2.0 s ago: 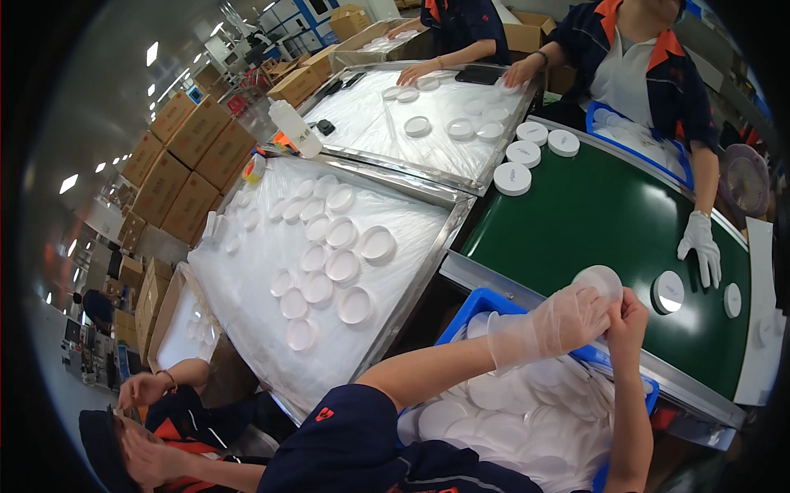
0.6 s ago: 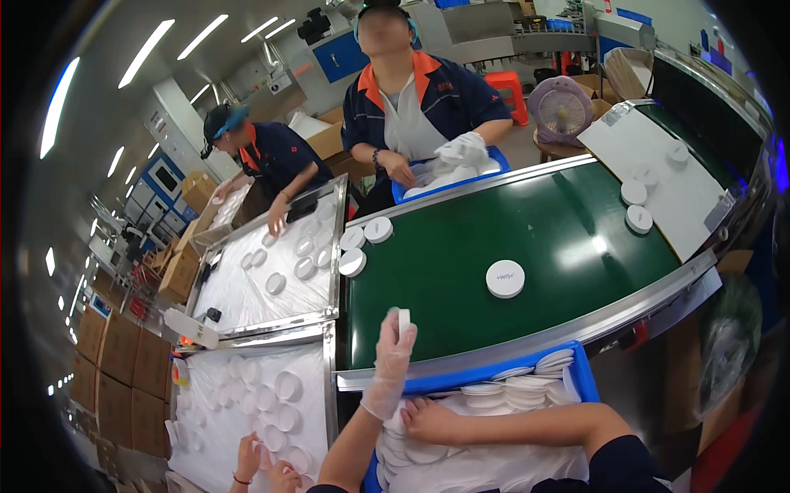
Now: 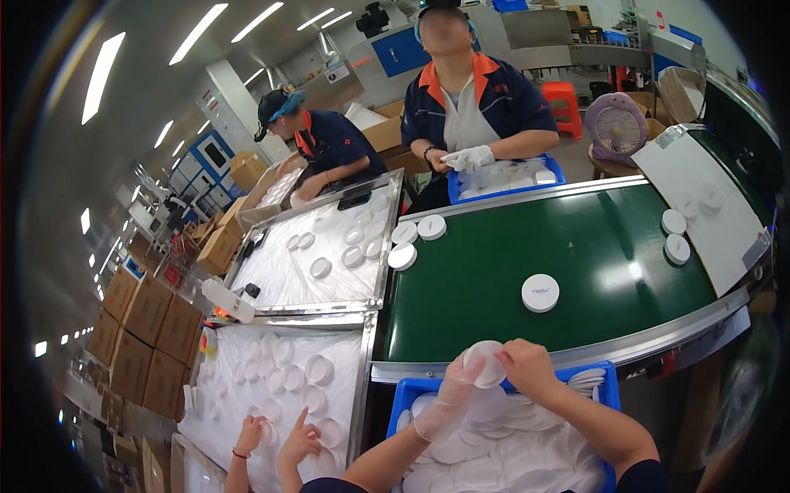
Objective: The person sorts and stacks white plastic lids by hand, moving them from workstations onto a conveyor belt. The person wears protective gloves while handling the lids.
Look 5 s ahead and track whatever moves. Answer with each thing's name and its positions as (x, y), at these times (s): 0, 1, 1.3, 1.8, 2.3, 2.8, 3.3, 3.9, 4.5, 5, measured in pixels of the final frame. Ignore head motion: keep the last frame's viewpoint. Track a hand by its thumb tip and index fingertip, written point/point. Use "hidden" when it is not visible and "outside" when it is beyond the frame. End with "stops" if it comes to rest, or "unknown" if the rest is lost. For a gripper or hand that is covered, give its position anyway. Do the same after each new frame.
white plastic lid: (485, 364) (476, 347) (335, 333) (317, 398) (317, 398) hidden hidden hidden hidden hidden
white plastic lid: (539, 292) (539, 292) (539, 292) (539, 292) (462, 296) (485, 356) (503, 355) hidden hidden hidden
round white liner disc: (488, 364) (478, 345) (335, 331) (317, 398) (317, 398) hidden hidden hidden hidden hidden
round white liner disc: hidden hidden (462, 371) (462, 371) (478, 356) (477, 355) (487, 350) hidden hidden hidden
left hand: (478, 355)/(486, 346) (483, 372)/(483, 363) (343, 336)/(340, 338) (398, 337)/(386, 321) (461, 295)/(465, 287) (462, 350)/(463, 345) (481, 364)/(478, 341) (320, 375)/(311, 369) (328, 399)/(309, 391) (393, 300)/(375, 287)
right hand: (499, 353)/(504, 354) (501, 354)/(498, 351) (465, 429)/(456, 410) (460, 397)/(456, 383) (493, 357)/(487, 334) (488, 346)/(494, 333) (481, 346)/(483, 334) (449, 407)/(449, 405) (483, 425)/(485, 422) (481, 410)/(486, 405)

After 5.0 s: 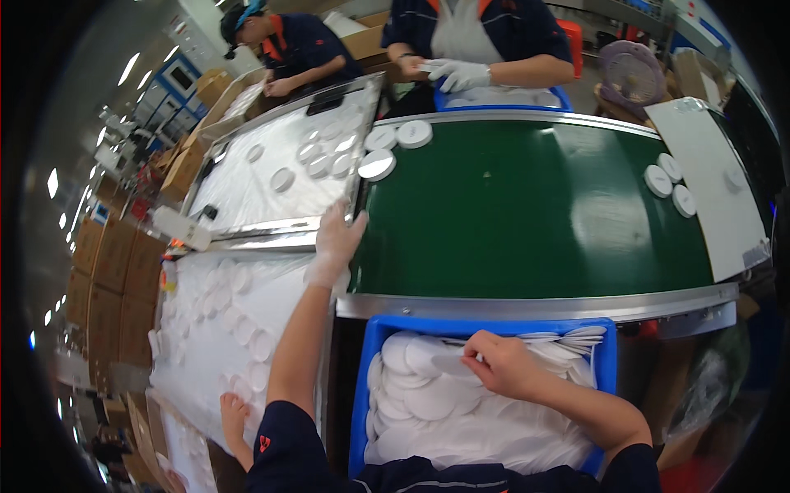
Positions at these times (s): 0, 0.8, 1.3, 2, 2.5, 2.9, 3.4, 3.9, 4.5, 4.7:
white plastic lid: (377, 165) (493, 297) (493, 345) (292, 262) (245, 356) (191, 404) (191, 404) (191, 404) hidden hidden
round white liner disc: (452, 362) (577, 313) (527, 369) (287, 264) (244, 356) (191, 404) (191, 404) (191, 404) hidden hidden
left hand: (364, 217)/(344, 201) (442, 282)/(454, 283) (467, 307)/(463, 305) (331, 256)/(324, 258) (287, 324)/(271, 320) (421, 297)/(402, 270) (497, 309)/(494, 285) (504, 302)/(499, 287) (501, 297)/(504, 302) (499, 306)/(498, 312)
right hand: (468, 359)/(475, 354) (506, 292)/(513, 296) (483, 319)/(485, 301) (483, 326)/(481, 311) (481, 354)/(473, 346) (495, 343)/(490, 338) (504, 351)/(491, 339) (523, 338)/(522, 335) (512, 312)/(510, 299) (504, 320)/(508, 303)

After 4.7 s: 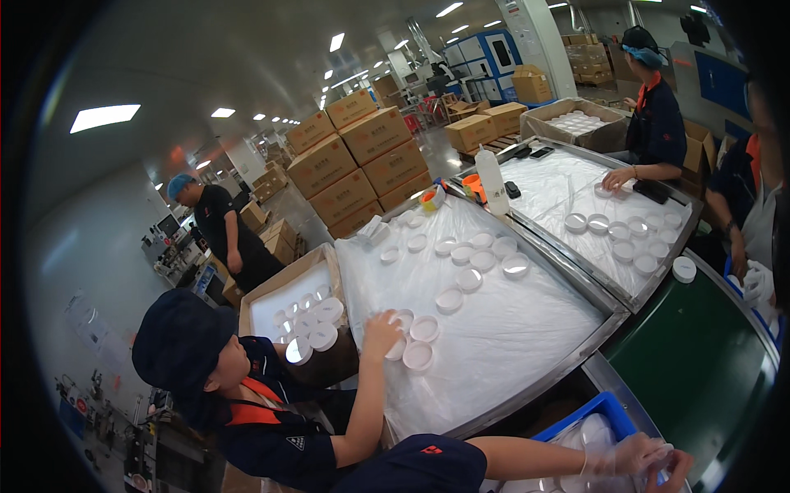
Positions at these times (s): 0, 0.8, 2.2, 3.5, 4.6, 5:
white plastic lid: hidden hidden (683, 442) (580, 331) (524, 353) (524, 353)
round white liner disc: (657, 462) (711, 455) (681, 441) (574, 328) (524, 353) (524, 353)
round white liner disc: hidden (615, 486) (620, 487) (620, 487) (609, 472) (664, 430)
left hand: (665, 451)/(656, 455) (626, 468)/(622, 463) (674, 401)/(679, 412) (571, 327)/(574, 326) (654, 402)/(656, 404) (661, 408)/(662, 410)
right hand: (659, 462)/(671, 453) (709, 455)/(706, 456) (674, 432)/(677, 437) (709, 434)/(711, 432) (606, 489)/(626, 469) (670, 433)/(671, 433)

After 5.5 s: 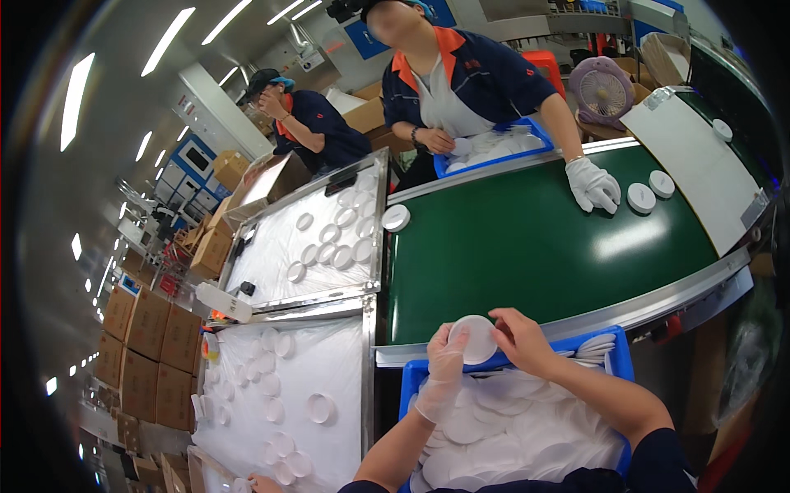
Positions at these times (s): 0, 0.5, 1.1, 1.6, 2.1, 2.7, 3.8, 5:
white plastic lid: (473, 339) (476, 353) (478, 331) (308, 381) (322, 408) stops
white plastic lid: (662, 184) (662, 184) (662, 184) (662, 184) (662, 184) (662, 184) (608, 244) (496, 333)
round white liner disc: (473, 339) (476, 353) (478, 329) (308, 380) (322, 408) stops
round white liner disc: hidden hidden hidden (444, 388) (474, 395) (611, 208) (572, 238) (483, 318)
left hand: (468, 329)/(468, 327) (473, 337)/(473, 337) (493, 354)/(489, 347) (324, 362)/(307, 359) (487, 342)/(479, 314) (500, 338)/(498, 318) (505, 332)/(490, 305) (492, 318)/(487, 306)
right hand: (493, 336)/(493, 314) (490, 342)/(496, 338) (496, 330)/(501, 331) (473, 416)/(475, 398) (499, 398)/(501, 397) (621, 196)/(622, 203) (578, 218)/(576, 225) (501, 321)/(499, 306)

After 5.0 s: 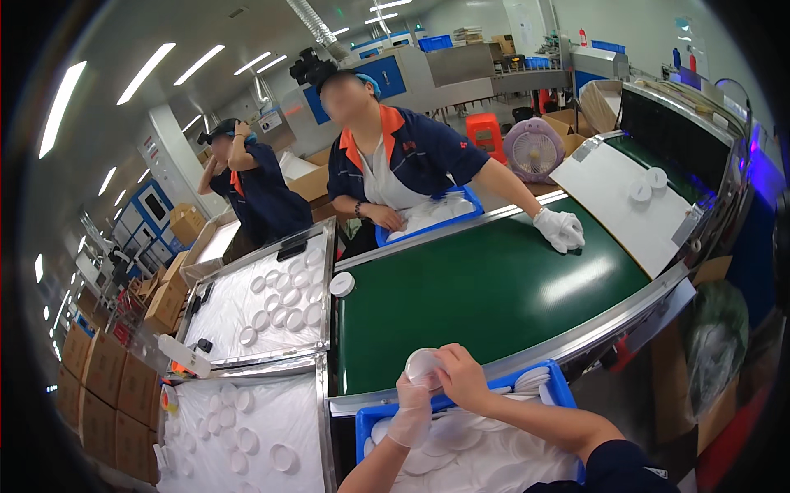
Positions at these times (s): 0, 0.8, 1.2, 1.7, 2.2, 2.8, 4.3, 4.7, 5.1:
white plastic lid: (425, 369) (446, 378) (439, 387) (451, 358) (436, 359) (380, 389) (384, 393) (386, 396) (354, 393)
round white liner disc: (425, 367) (420, 380) (415, 388) (422, 362) (422, 366) (442, 351) (447, 355) (449, 359) (434, 350)
left hand: (433, 367)/(428, 357) (419, 368)/(420, 364) (418, 368)/(418, 364) (445, 379)/(437, 369) (444, 380)/(439, 379) (462, 368)/(458, 350) (471, 368)/(467, 355) (469, 371)/(465, 360) (447, 365)/(440, 349)
right hand: (440, 367)/(437, 355) (431, 367)/(435, 359) (423, 375)/(428, 371) (436, 358)/(439, 358) (440, 362)/(438, 356) (452, 356)/(449, 341) (459, 353)/(454, 343) (456, 359)/(454, 345) (449, 362)/(448, 332)

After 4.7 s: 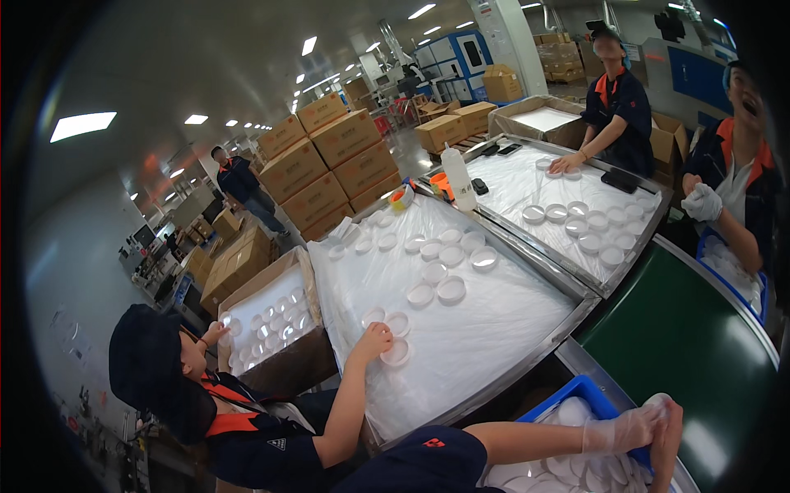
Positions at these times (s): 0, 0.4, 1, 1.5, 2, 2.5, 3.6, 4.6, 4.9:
white plastic lid: (658, 409) (667, 394) (420, 331) hidden hidden hidden hidden hidden hidden
round white liner disc: (658, 409) (667, 394) hidden hidden hidden hidden hidden hidden hidden
left hand: (650, 433)/(659, 423) (655, 414)/(668, 397) (440, 328)/(424, 311) (619, 388)/(629, 350) (649, 429)/(657, 407) (659, 430)/(657, 414) (650, 421)/(648, 411) (644, 430)/(649, 427) (645, 425)/(647, 424)
right hand: (664, 417)/(668, 403) (665, 416)/(682, 391) (626, 427)/(641, 411) (637, 455)/(652, 444) (641, 461)/(652, 452) (614, 478)/(638, 461) (613, 470)/(621, 460) (561, 470)/(585, 447) (554, 473)/(579, 446)

